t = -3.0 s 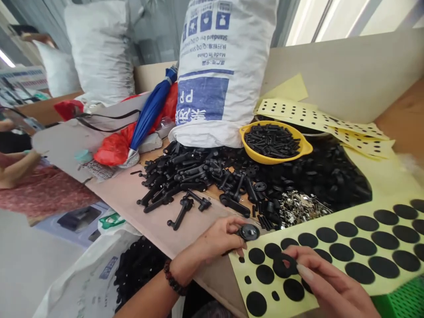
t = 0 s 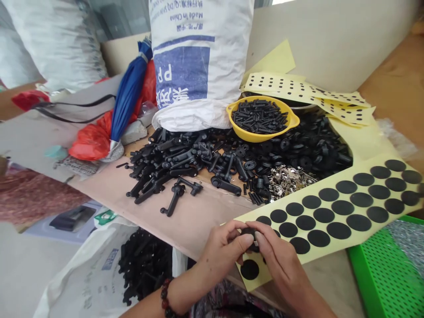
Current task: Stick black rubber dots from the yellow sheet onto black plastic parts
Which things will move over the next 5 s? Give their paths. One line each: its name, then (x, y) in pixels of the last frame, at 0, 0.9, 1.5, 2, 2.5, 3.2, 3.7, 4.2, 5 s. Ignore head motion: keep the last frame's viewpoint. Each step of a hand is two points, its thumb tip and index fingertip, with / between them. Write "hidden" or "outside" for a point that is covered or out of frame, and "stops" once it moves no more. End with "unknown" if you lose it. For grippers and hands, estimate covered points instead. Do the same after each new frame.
black plastic arm with round head: (174, 200) (174, 200) (174, 200) (177, 190) (188, 207) (243, 241) (242, 243) (247, 240) (240, 238)
black rubber dot: (257, 246) (257, 246) (256, 246) (257, 256) (258, 250) (258, 241) (256, 244) (255, 243) (248, 241)
left hand: (254, 237)/(256, 232) (256, 260)/(252, 252) (245, 255)/(246, 250) (183, 196)/(182, 188) (193, 213)/(193, 203) (246, 229)/(260, 239) (245, 232)/(257, 233) (249, 239)/(259, 237) (250, 239)/(248, 236)
right hand: (257, 235)/(242, 227) (269, 249)/(262, 247) (265, 250)/(267, 259) (269, 257)/(271, 266) unknown

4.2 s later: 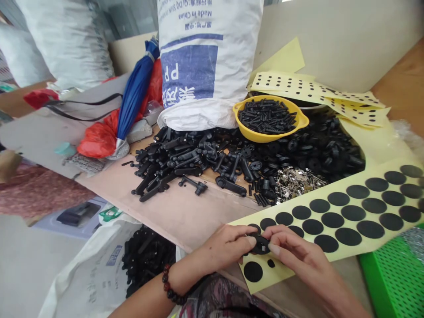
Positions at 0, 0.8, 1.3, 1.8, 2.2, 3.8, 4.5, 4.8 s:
black plastic arm with round head: (253, 241) (246, 239) (242, 248) hidden hidden hidden hidden hidden
black plastic arm with round head: (231, 185) (231, 185) (231, 185) (231, 185) (231, 185) (238, 194) (229, 212) (236, 206)
black rubber dot: (261, 245) (253, 242) (243, 246) hidden hidden hidden hidden hidden
left hand: (254, 240)/(264, 239) (256, 240)/(253, 237) (247, 252)/(244, 244) (233, 290)/(239, 278) (250, 287)/(248, 279) (232, 195)/(234, 196) (219, 220)/(229, 214) (230, 215)/(236, 210)
right hand: (269, 243)/(274, 257) (276, 240)/(263, 242) (256, 250)/(240, 238) (267, 274)/(259, 271) (267, 274)/(261, 273) unknown

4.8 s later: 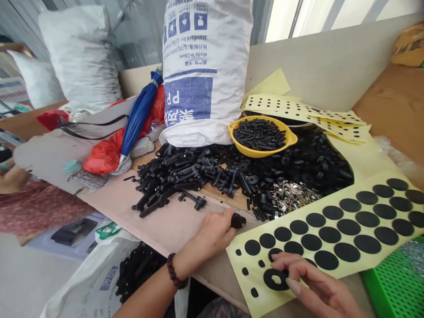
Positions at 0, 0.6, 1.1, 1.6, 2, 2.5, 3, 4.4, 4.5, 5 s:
black plastic arm with round head: (237, 222) (254, 268) (254, 272) (253, 275) (254, 275) (261, 267) (256, 267) (229, 297) (209, 290) hidden
black rubber dot: hidden (277, 267) (274, 268) (272, 270) (271, 270) (270, 269) (263, 267) (232, 292) (214, 284) hidden
left hand: (231, 230)/(237, 225) (263, 259)/(277, 262) (265, 258)/(280, 263) (265, 262)/(279, 268) (268, 269)/(279, 271) (266, 270)/(274, 265) (261, 273)/(264, 268) (243, 310)/(243, 287) (215, 301)/(220, 289) (235, 281)/(241, 270)

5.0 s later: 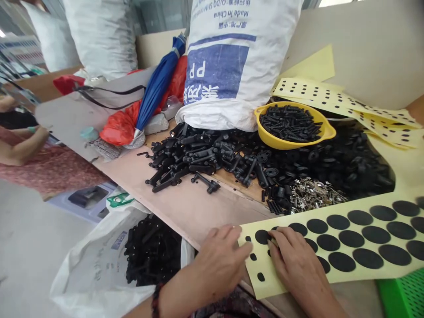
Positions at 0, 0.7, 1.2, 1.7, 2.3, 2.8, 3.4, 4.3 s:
black plastic arm with round head: (206, 182) (206, 182) (206, 182) (217, 196) (232, 211) (260, 253) (260, 259) (262, 253)
black rubber dot: (262, 237) (261, 237) (261, 242) (260, 247) (272, 248) (284, 248) (285, 248) (278, 251)
left hand: (241, 260)/(247, 252) (260, 250)/(257, 243) (215, 209)/(216, 204) (210, 210)/(220, 202) (221, 216)/(226, 215) (255, 241)/(257, 239) (253, 265)/(263, 256) (269, 241)/(280, 247)

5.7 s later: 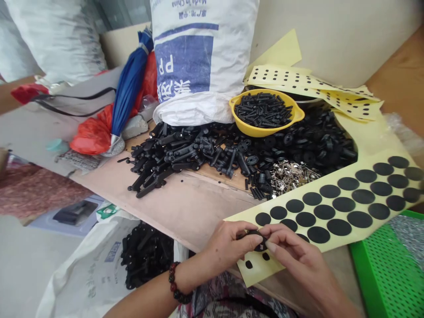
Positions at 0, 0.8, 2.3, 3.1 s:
black plastic arm with round head: (250, 236) (247, 251) hidden hidden
black rubber dot: (263, 219) (263, 219) (263, 219) (249, 218)
yellow sheet of large black dots: (327, 210) (327, 210) (322, 215) (327, 221)
left hand: (262, 240)/(264, 239) (260, 237)/(253, 229) (246, 276)/(250, 259) (250, 240)/(249, 226)
right hand: (267, 240)/(272, 252) (270, 249)/(256, 234) (273, 237)/(264, 232) (261, 224)/(255, 222)

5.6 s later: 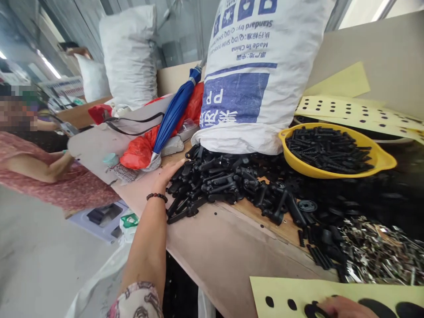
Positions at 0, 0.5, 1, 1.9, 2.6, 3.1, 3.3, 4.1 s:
black plastic arm with round head: hidden hidden hidden (232, 247) (309, 291) outside outside outside
black rubber dot: hidden hidden (314, 312) outside outside outside outside outside
pile of black plastic arms: (211, 181) (232, 192) (241, 196) (269, 210) stops
left hand: (184, 159)/(186, 166) (207, 170)/(207, 176) unknown

